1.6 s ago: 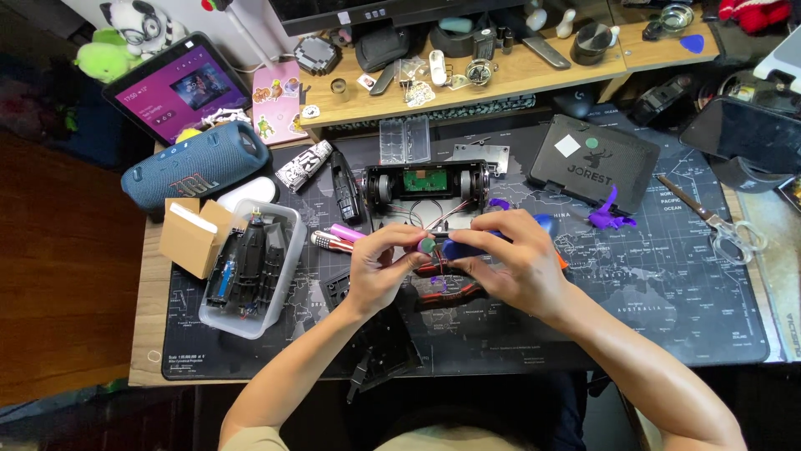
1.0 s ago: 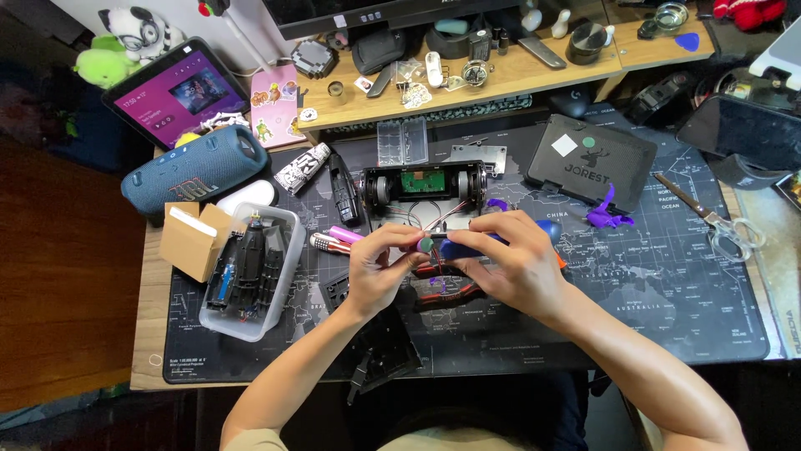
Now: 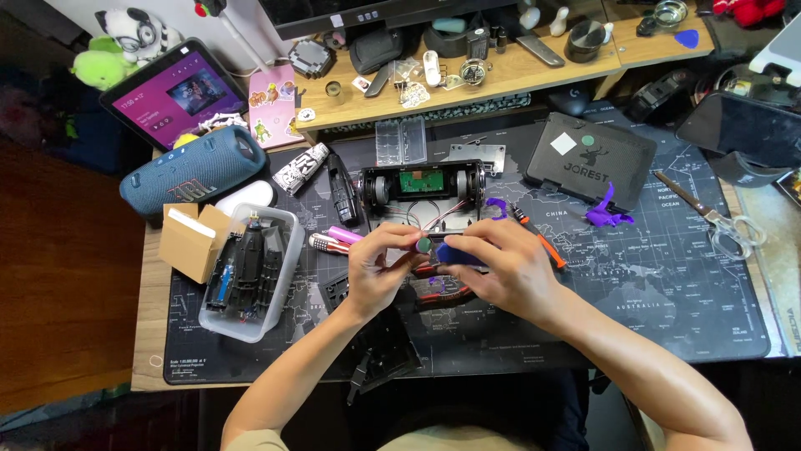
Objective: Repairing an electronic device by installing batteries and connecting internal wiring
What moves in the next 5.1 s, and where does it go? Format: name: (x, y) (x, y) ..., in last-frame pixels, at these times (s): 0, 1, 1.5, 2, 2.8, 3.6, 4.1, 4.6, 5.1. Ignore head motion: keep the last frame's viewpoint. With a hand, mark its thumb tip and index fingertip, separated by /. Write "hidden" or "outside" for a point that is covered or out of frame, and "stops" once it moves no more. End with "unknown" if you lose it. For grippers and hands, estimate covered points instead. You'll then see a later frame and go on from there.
pink cylindrical battery: (417, 247) (417, 248) (416, 248) (417, 247) (423, 251) (423, 257) (429, 255) (428, 248) (436, 263)
blue utility knife: (466, 256) (464, 255) (464, 255) (465, 257) (483, 234) (481, 246) (481, 254) (643, 138) (671, 118)
left hand: (434, 254)/(423, 239) (433, 252)/(422, 241) (434, 253)/(422, 241) (435, 251)/(423, 240) (431, 249)/(428, 249) (431, 249)/(430, 255) (433, 252)/(430, 260) (440, 250)/(430, 243) (447, 268)/(440, 258)
right hand: (449, 261)/(449, 243) (445, 258)/(444, 240) (445, 257)/(445, 240) (440, 260)/(441, 240) (447, 253)/(437, 243) (452, 254)/(450, 257) (445, 270)/(448, 265) (578, 167)/(578, 171) (629, 135)/(631, 147)

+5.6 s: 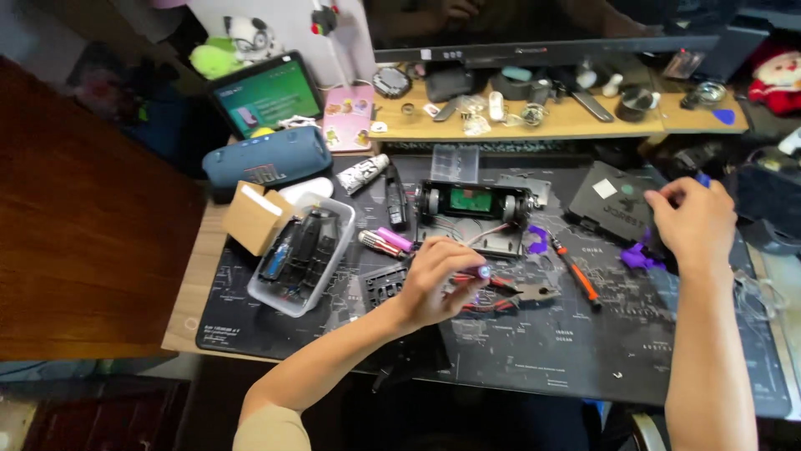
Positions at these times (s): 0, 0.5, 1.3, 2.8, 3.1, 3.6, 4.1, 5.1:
pink cylindrical battery: (474, 272) (450, 248) (449, 240) (455, 242) (456, 243) (463, 241) stops
blue utility knife: (702, 182) (698, 178) (564, 212) (498, 253) (507, 249) (511, 250) (501, 255) (498, 258)
left hand: (485, 279)/(482, 265) (459, 257)/(459, 243) (454, 245)/(459, 228) (469, 249)/(462, 231) (468, 250)/(463, 231) (468, 245)/(463, 239) stops
right hand: (649, 194)/(660, 197) (654, 194)/(655, 188) (525, 221)/(517, 212) (489, 259)/(483, 233) (485, 256)/(481, 232) (486, 255)/(482, 234) (480, 259)/(479, 237) (475, 264)/(481, 243)

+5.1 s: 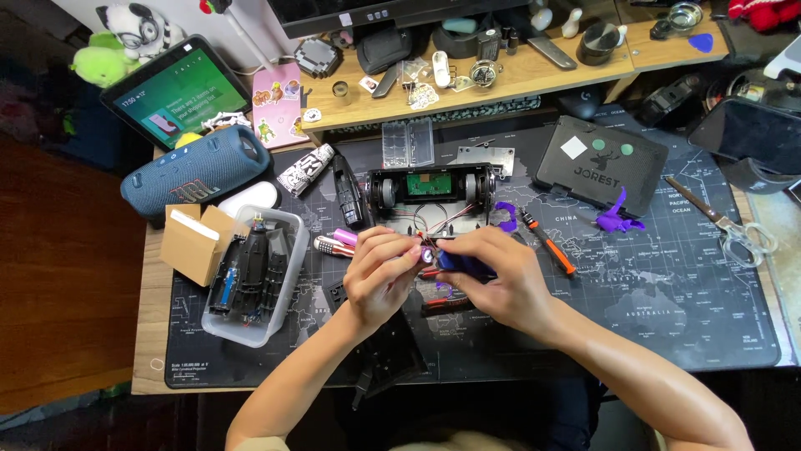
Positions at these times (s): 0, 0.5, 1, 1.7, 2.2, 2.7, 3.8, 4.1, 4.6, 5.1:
left hand: (429, 256)/(424, 254) (428, 257)/(425, 254) (423, 252)/(420, 247) (422, 253)/(417, 244) (421, 253)/(415, 236) (424, 254)/(418, 240) stops
right hand: (441, 271)/(443, 248) (446, 265)/(441, 251) (444, 266)/(440, 244) (450, 269)/(442, 243) (440, 274)/(436, 247) (446, 271)/(441, 245) (441, 272)/(435, 246) (433, 279)/(427, 255) (438, 273)/(436, 246) (435, 275)/(434, 247)

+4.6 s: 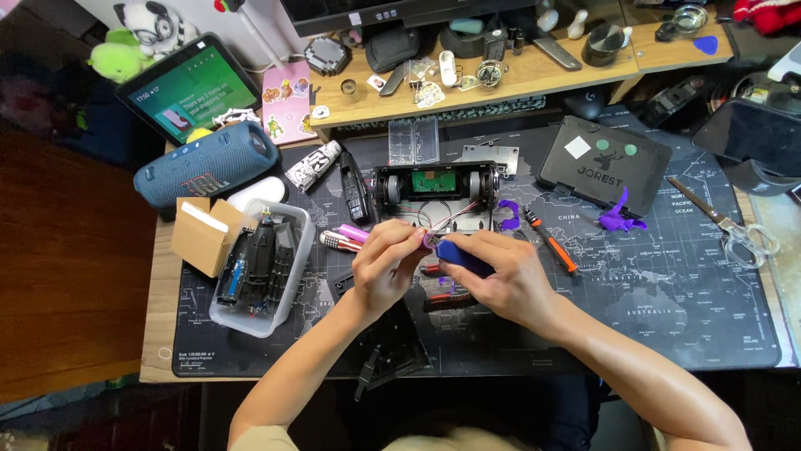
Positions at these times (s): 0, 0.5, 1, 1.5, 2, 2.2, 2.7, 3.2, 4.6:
blue utility knife: (467, 259) (467, 258) (466, 259) (470, 259) (483, 273) (479, 278) (480, 284) (478, 284) (465, 265)
right hand: (441, 264)/(439, 237) (438, 266)/(437, 239) (438, 263)/(438, 242) (447, 265)/(442, 238) (467, 241)/(449, 259) (462, 245)/(445, 262) (457, 246)/(446, 272) (455, 246)/(445, 271) (455, 249)/(448, 262)

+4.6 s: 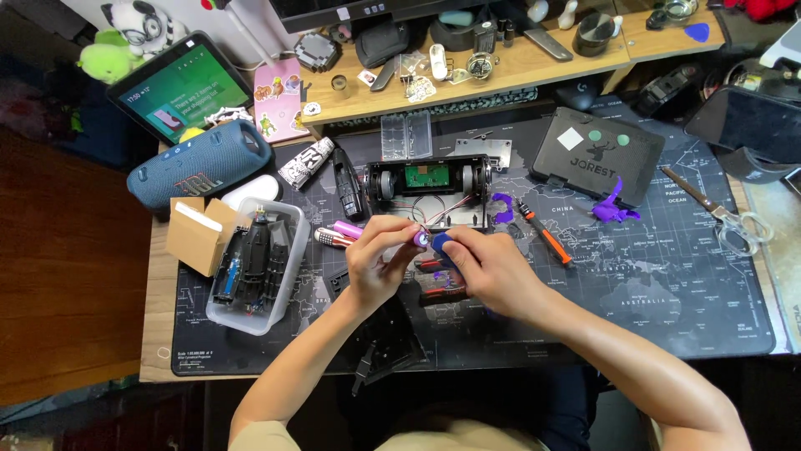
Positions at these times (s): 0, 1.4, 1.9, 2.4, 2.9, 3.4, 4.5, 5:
blue utility knife: (458, 259) (469, 284) (458, 264) (473, 279) (479, 281) (476, 281) stops

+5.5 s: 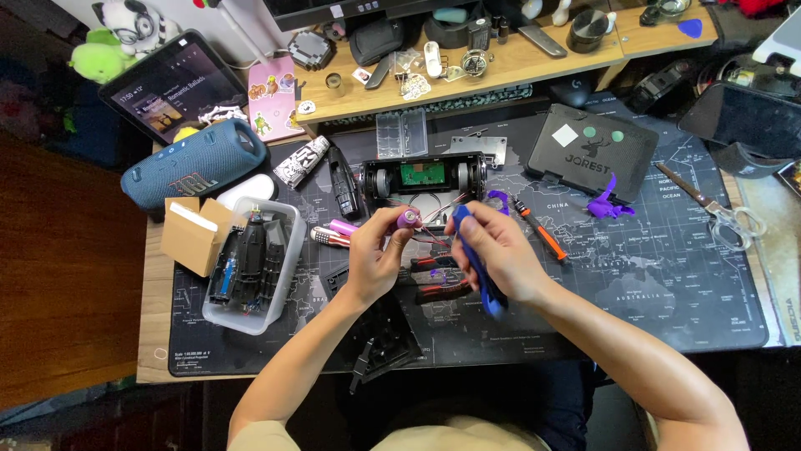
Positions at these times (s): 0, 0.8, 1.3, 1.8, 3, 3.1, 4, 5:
pink cylindrical battery: (405, 220) (408, 225) (398, 219) (404, 229) (419, 240) (420, 241) (408, 228) (433, 256)
blue utility knife: (477, 259) (465, 241) (472, 245) (483, 245) (474, 262) (473, 263) (497, 216) (560, 231)
left hand: (412, 226)/(419, 215) (418, 233)/(430, 222) (402, 226)/(411, 210) (420, 243)/(416, 237) (424, 241)/(423, 235) (424, 240)/(423, 236) (417, 237)/(422, 222) (433, 258)/(443, 249)
right hand: (461, 220)/(444, 232) (438, 236)/(441, 231) (440, 239)/(445, 226) (460, 234)/(455, 214) (435, 253)/(437, 249) (436, 251)/(437, 249) (463, 215)/(461, 209) (463, 296)/(459, 255)

